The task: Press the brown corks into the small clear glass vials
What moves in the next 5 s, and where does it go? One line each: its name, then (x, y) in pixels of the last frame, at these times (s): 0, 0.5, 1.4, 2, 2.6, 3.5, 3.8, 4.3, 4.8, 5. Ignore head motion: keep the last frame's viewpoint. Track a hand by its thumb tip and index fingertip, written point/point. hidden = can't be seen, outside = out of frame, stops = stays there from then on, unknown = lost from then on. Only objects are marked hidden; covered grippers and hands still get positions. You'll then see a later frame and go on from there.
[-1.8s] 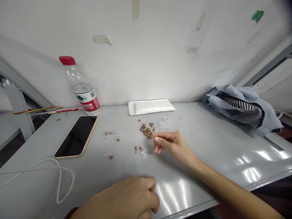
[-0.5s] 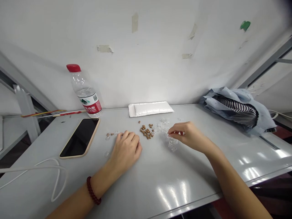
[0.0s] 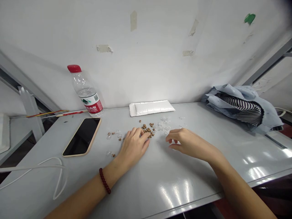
small clear glass vial: hidden (166, 140) (150, 142) (150, 146) (144, 145) hidden hidden hidden hidden hidden
small brown cork: hidden hidden (148, 138) (150, 148) (145, 144) hidden hidden hidden hidden hidden
small clear glass vial: hidden hidden hidden hidden hidden (168, 147) (161, 143) (154, 137) (153, 140) (153, 141)
left hand: (147, 139)/(149, 137) (147, 141)/(151, 143) (146, 141)/(149, 140) (151, 148)/(151, 144) (143, 147)/(146, 147) (146, 142)/(154, 140) (148, 145)/(153, 144) (145, 140)/(148, 142) (149, 142)/(152, 144) (148, 143)/(152, 145)
right hand: (173, 145)/(168, 145) (168, 142)/(164, 143) (154, 144)/(153, 142) (152, 148)/(153, 145) (160, 137)/(163, 140) (174, 151)/(170, 152) (163, 143)/(163, 146) (157, 137)/(153, 136) (153, 137)/(150, 140) (153, 137)/(151, 142)

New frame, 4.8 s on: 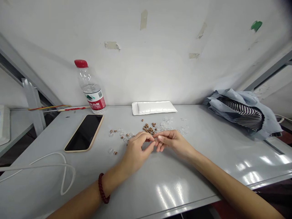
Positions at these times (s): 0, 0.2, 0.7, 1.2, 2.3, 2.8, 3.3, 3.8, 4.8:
small clear glass vial: (156, 139) (156, 141) (156, 143) (152, 146) hidden hidden hidden hidden hidden
small brown cork: (154, 142) (155, 143) (155, 144) (150, 146) hidden hidden hidden hidden hidden
small clear glass vial: hidden hidden hidden hidden (173, 140) (162, 136) (153, 141) (154, 140) (147, 146)
small brown cork: hidden hidden hidden hidden hidden (152, 135) (150, 137) (153, 142) (148, 146)
left hand: (152, 141)/(155, 143) (151, 143)/(155, 144) (154, 143)/(156, 147) (150, 146)/(153, 149) (148, 138)/(149, 138) (149, 135)/(154, 135) (150, 136)/(151, 137) (150, 139)/(154, 140) (147, 147)/(149, 144)
right hand: (157, 136)/(153, 139) (157, 137)/(153, 141) (156, 140)/(160, 150) (157, 137)/(155, 142) (179, 142)/(174, 144) (164, 137)/(160, 135) (156, 142)/(154, 140) (157, 142)/(155, 140) (159, 132)/(159, 135)

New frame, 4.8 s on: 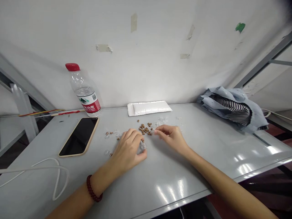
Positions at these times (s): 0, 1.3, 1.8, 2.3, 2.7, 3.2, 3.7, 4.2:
small clear glass vial: hidden (150, 138) (152, 144) (147, 146) hidden hidden hidden hidden
small brown cork: hidden (148, 141) (152, 146) (146, 146) hidden hidden hidden hidden
small clear glass vial: hidden hidden hidden hidden hidden hidden (157, 129) (153, 134)
left hand: (143, 147)/(145, 144) (145, 141)/(147, 144) (150, 146)/(148, 149) (146, 146)/(149, 148) (151, 142)/(153, 135) (150, 141)/(151, 140) (146, 138)/(149, 139) (148, 139)/(151, 140)
right hand: (154, 131)/(154, 135) (152, 137)/(150, 136) (153, 143)/(151, 143) (152, 138)/(151, 140) (159, 130)/(155, 127) (159, 131)/(156, 131) (157, 130)/(155, 129) (154, 134)/(152, 133)

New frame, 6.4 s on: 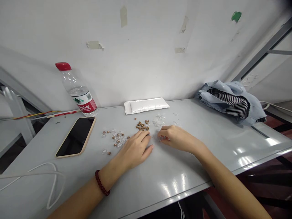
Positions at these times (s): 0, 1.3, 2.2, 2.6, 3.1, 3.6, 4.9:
small clear glass vial: hidden (148, 131) (148, 136) (149, 140) (150, 141) (139, 142) hidden
left hand: (151, 145)/(152, 138) (144, 135)/(147, 137) (146, 138)/(149, 141) (147, 139)/(147, 142) (149, 143)/(151, 142) (140, 138)/(143, 141) (143, 136)/(145, 137)
right hand: (164, 139)/(161, 141) (149, 130)/(147, 132) (149, 133)/(146, 137) (149, 135)/(146, 141) (148, 139)/(148, 147) (160, 125)/(158, 127) (148, 134)/(148, 135)

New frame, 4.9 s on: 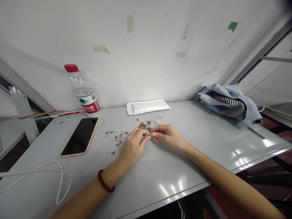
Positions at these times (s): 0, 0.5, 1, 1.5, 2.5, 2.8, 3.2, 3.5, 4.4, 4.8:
small clear glass vial: hidden hidden hidden hidden hidden hidden (150, 128) (152, 130) (150, 135) (153, 142)
small brown cork: hidden hidden hidden hidden hidden hidden (146, 131) (151, 132) (150, 136) (152, 143)
left hand: (147, 136)/(149, 137) (149, 137)/(151, 140) (152, 139)/(153, 142) (148, 141)/(151, 137) (148, 136)/(150, 133) (144, 135)/(147, 136) (145, 134)/(148, 134) (148, 134)/(150, 135) (150, 137)/(150, 140) (153, 145)/(155, 141)
right hand: (152, 134)/(151, 135) (153, 133)/(152, 133) (151, 137)/(150, 139) (150, 135)/(147, 136) (154, 128)/(147, 129) (152, 131)/(148, 131) (154, 130)/(147, 127) (154, 128)/(150, 126) (154, 135)/(150, 135) (153, 139)/(150, 138)

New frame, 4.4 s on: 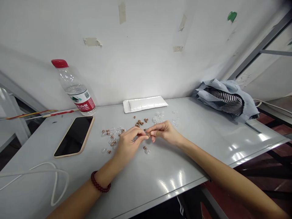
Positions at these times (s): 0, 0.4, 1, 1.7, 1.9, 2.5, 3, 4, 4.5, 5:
small clear glass vial: (147, 133) (149, 139) (150, 146) hidden hidden hidden hidden hidden hidden hidden
small brown cork: (146, 134) (149, 141) hidden hidden hidden hidden hidden hidden hidden hidden
small clear glass vial: hidden hidden hidden hidden hidden (170, 130) (151, 135) (147, 136) hidden hidden
left hand: (146, 135)/(146, 138) (150, 143)/(151, 138) (150, 147)/(151, 145) (145, 137)/(151, 137) (144, 138)/(149, 141) (144, 138)/(150, 140) (148, 136)/(148, 134) (144, 137)/(146, 138) (141, 135)/(145, 136) (147, 138)/(149, 138)
right hand: (150, 133)/(146, 133) (149, 137)/(146, 136) (154, 132)/(155, 131) (165, 122)/(162, 120) (163, 124)/(162, 124) (172, 134)/(173, 135) (153, 137)/(150, 139) (153, 127)/(153, 132) (176, 111)/(174, 110) (178, 114)/(177, 114)

